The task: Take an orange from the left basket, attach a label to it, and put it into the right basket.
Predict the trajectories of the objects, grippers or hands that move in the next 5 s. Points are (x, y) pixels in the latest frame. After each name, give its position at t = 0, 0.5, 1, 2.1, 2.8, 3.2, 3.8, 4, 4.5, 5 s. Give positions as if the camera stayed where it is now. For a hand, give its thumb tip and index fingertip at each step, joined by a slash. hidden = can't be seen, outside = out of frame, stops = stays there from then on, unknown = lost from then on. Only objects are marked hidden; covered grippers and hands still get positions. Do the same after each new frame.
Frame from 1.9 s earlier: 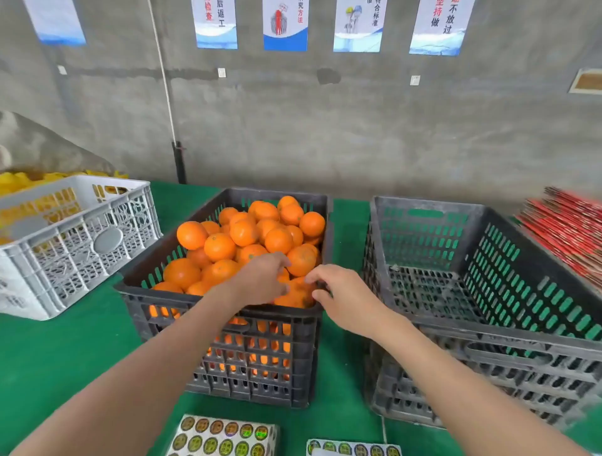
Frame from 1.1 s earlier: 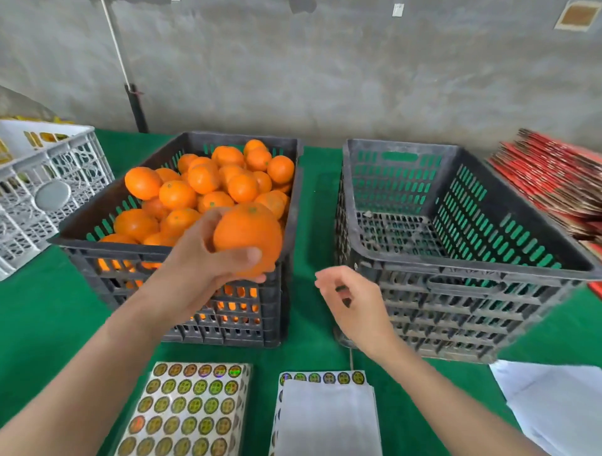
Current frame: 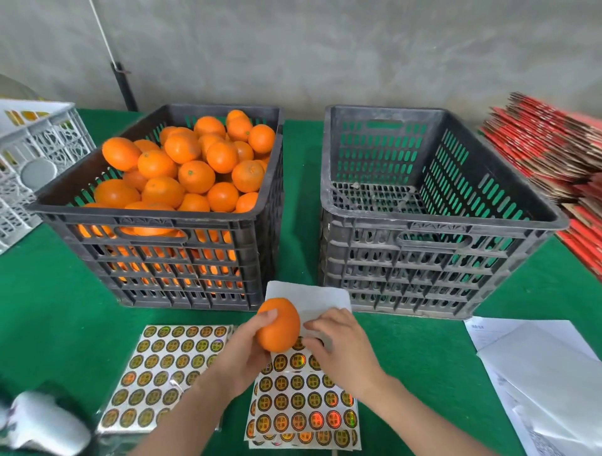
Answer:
orange: (277, 324) (279, 322) (281, 328) (295, 292) (365, 152) (363, 240) stops
orange: (222, 156) (222, 156) (222, 156) (222, 156) (222, 156) (222, 156) (209, 141) (212, 135) (277, 222) (279, 320)
partly used sticker sheet: (303, 327) (304, 332) (304, 346) (291, 293) (291, 293) (291, 293) (291, 293) (291, 293) (299, 353) (308, 346)
round holographic label: hidden hidden hidden (306, 299) (371, 155) hidden hidden hidden hidden hidden
left hand: (282, 316)/(284, 312) (282, 314)/(287, 308) (292, 319)/(295, 323) (290, 280)/(306, 284) (264, 179)/(263, 169) (266, 184)/(266, 181) (229, 166)/(215, 129) (235, 167)/(218, 139) (295, 247)/(276, 195) (281, 332)/(295, 319)
right hand: (300, 335)/(301, 322) (308, 339)/(303, 338) (309, 350)/(306, 357) (296, 295)/(299, 274) (358, 185)/(359, 146) (356, 249)/(346, 231) (337, 139)/(329, 128) (301, 217)/(289, 210) (278, 314)/(286, 293) (283, 295)/(278, 280)

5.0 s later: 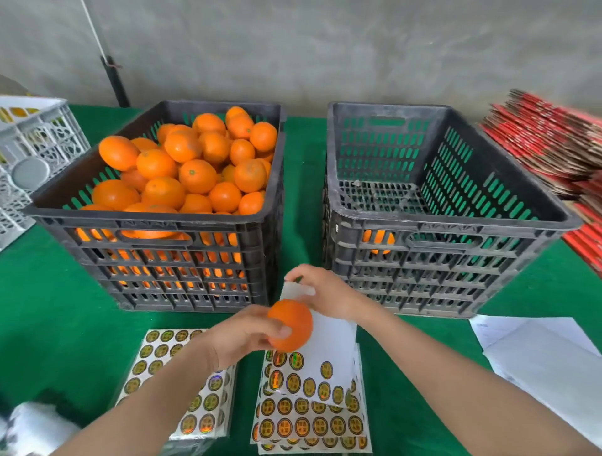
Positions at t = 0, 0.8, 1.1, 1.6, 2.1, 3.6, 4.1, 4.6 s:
orange: (289, 324) (294, 316) (286, 341) (289, 303) (302, 293) hidden (369, 245) (369, 245)
orange: (250, 176) (250, 176) (250, 176) (250, 176) (250, 176) (250, 176) (250, 176) (244, 144)
round holographic label: hidden (309, 356) (328, 343) (329, 305) (324, 286) hidden hidden hidden
left hand: (294, 337)/(304, 322) (311, 318)/(308, 312) (295, 377)/(292, 328) (280, 279)/(302, 295) (298, 278)/(314, 278) (237, 192)/(239, 187) (236, 184)/(232, 165) (262, 142)/(234, 128)
right hand: (290, 297)/(284, 281) (312, 353)/(314, 357) (328, 339)/(329, 347) (328, 300)/(326, 306) (325, 279)/(318, 282) (368, 240)/(370, 245) (350, 185)/(343, 175) (319, 267)/(312, 266)

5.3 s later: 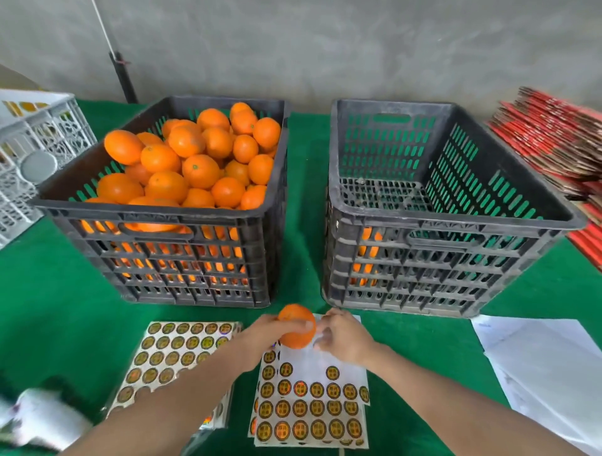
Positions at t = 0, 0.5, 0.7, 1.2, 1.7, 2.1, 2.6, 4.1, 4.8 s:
orange: (295, 325) (307, 323) (295, 302) (284, 291) (286, 292) (285, 289) (293, 314) (341, 194) (367, 235)
partly used sticker sheet: (318, 359) (329, 353) (321, 334) (325, 314) (323, 318) (325, 321) (305, 359) stops
round holographic label: (332, 372) (332, 372) (332, 372) (342, 327) (333, 334) (334, 332) (336, 322) (369, 197) hidden
left hand: (318, 325)/(293, 317) (326, 330)/(314, 327) (313, 306)/(310, 301) (282, 276)/(302, 282) (286, 287)/(303, 283) (289, 287)/(305, 287) (314, 348)/(304, 297) (312, 173)/(321, 181) (219, 174)/(213, 145)
right hand: (313, 340)/(313, 333) (335, 330)/(329, 327) (341, 337)/(338, 323) (331, 332)/(335, 314) (318, 336)/(327, 334) (329, 334)/(334, 338) (333, 317)/(336, 323) (320, 221)/(323, 152) (388, 238)/(365, 232)

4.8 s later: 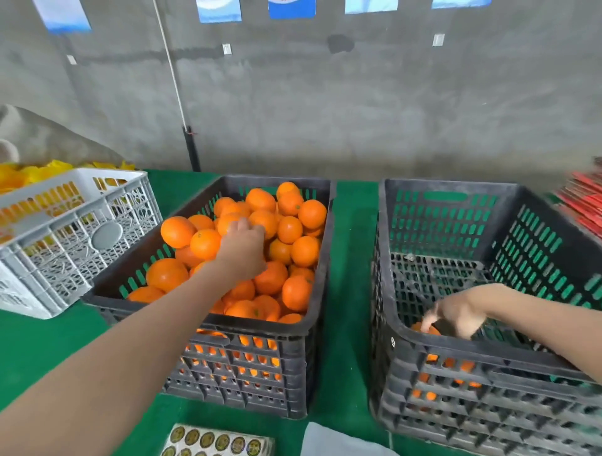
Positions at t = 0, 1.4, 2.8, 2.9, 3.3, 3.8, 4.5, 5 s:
orange: (425, 338) (511, 383) stops
orange: (232, 224) outside outside outside outside outside (462, 359) (462, 359)
partly used sticker sheet: (346, 444) outside outside stops
round holographic label: hidden hidden outside outside outside (438, 455) hidden hidden
left hand: (262, 263)/(260, 232) outside outside outside/(331, 449) outside/(354, 415) outside/(410, 369) (300, 301)/(300, 290) (244, 266)/(252, 241)
right hand: (454, 348)/(422, 331) (328, 426)/(328, 430) outside outside outside outside/(391, 360) (463, 349)/(429, 320) (328, 261)/(318, 250)

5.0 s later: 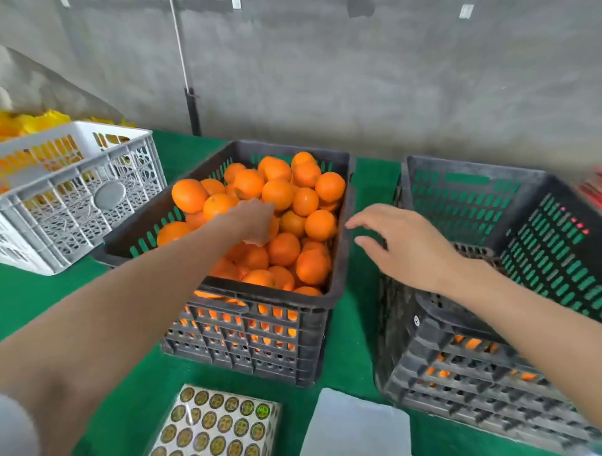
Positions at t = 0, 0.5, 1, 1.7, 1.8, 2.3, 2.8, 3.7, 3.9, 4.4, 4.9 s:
orange: (263, 227) (264, 193) outside (332, 451) (332, 449) (336, 452) outside outside outside (579, 281) (504, 354)
partly used sticker sheet: (359, 426) (359, 426) (354, 448) (368, 446) (369, 447) outside outside stops
round holographic label: hidden hidden hidden outside outside outside outside outside outside (555, 263) hidden
left hand: (259, 236)/(267, 211) (295, 194)/(265, 168) outside/(313, 442) (346, 447)/(339, 428) (341, 441)/(338, 425) (347, 441)/(342, 427) outside/(322, 438) outside/(371, 413) outside/(382, 407) (389, 234)/(391, 223) (324, 258)/(332, 245)
right hand: (357, 236)/(346, 224) (375, 349)/(364, 340) outside outside outside outside outside (366, 455)/outside outside/(391, 398) (500, 270)/(523, 216) (485, 344)/(468, 337)

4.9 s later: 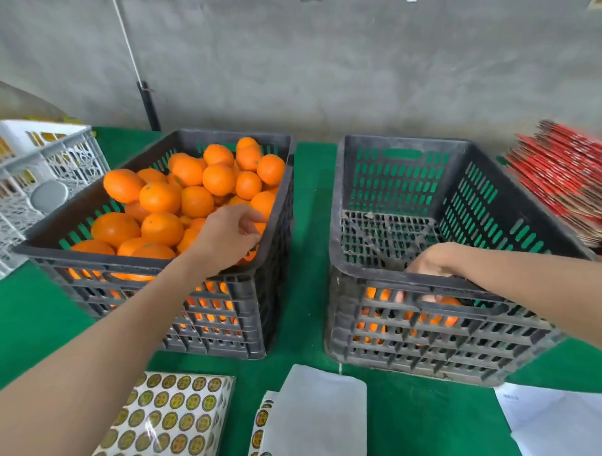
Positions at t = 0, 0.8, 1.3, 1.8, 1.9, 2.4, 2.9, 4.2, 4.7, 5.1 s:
orange: (420, 303) (420, 316) (420, 324) stops
orange: (162, 229) (164, 203) (272, 410) (267, 403) (269, 403) (278, 403) (270, 409) (332, 376) (447, 270) (417, 263)
partly used sticker sheet: (318, 414) (318, 414) (317, 431) (304, 418) (305, 418) (319, 406) (312, 415) stops
round holographic label: hidden hidden hidden hidden hidden (287, 440) (304, 417) (345, 369) hidden hidden
left hand: (254, 233)/(261, 221) (191, 210)/(175, 186) (299, 409)/(281, 404) (287, 384)/(273, 389) (286, 386)/(278, 389) (294, 382)/(290, 383) (291, 407)/(277, 383) (342, 328)/(350, 318) (352, 249)/(358, 243) (322, 237)/(330, 228)
right hand: (410, 298)/(400, 295) (287, 339)/(283, 337) (306, 426)/(298, 423) (293, 447)/(281, 414) (286, 441)/(281, 411) (284, 427)/(285, 417) (306, 415)/(301, 421) (304, 397)/(317, 319) (435, 280)/(433, 271) (373, 212)/(368, 193)

